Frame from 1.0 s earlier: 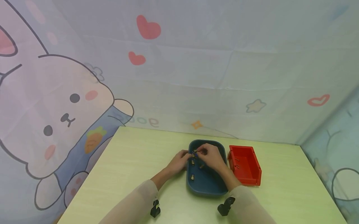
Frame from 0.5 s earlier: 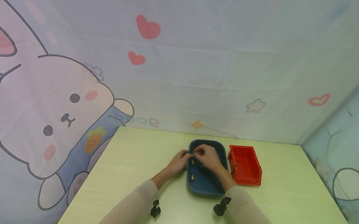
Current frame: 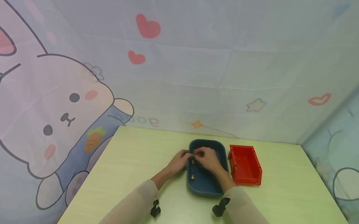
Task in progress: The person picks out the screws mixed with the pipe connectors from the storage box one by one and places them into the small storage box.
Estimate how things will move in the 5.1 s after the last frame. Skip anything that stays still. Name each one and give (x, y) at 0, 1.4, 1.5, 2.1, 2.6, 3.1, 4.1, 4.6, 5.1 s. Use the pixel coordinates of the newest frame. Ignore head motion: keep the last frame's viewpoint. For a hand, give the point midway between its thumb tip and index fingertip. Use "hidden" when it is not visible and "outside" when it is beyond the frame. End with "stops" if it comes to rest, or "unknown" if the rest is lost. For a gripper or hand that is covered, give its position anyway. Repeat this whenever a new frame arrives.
right hand: (192, 152) (194, 154) (194, 154) (194, 154) (194, 156) (195, 157) (199, 155) (202, 155) (205, 156)

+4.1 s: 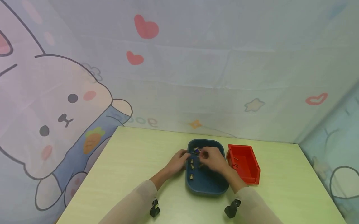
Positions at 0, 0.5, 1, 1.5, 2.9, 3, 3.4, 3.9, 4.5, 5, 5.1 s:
small dark screw: (200, 156) (203, 157) (206, 157) (207, 157) (223, 153) (224, 152) (228, 150) (233, 150) (237, 151) (239, 152) (239, 153)
right hand: (198, 155) (201, 155) (204, 156) (205, 157) (220, 152) (222, 152) (226, 150) (230, 150) (234, 150) stops

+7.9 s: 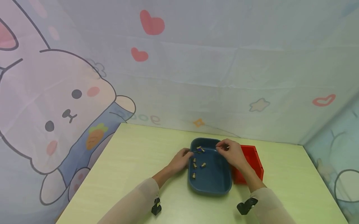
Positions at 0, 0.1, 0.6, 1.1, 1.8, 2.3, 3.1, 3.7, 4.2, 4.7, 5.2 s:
right hand: (213, 145) (213, 146) (209, 146) (204, 147) (198, 145) (196, 144) (194, 149) (195, 150) (194, 150) (195, 153) (195, 154)

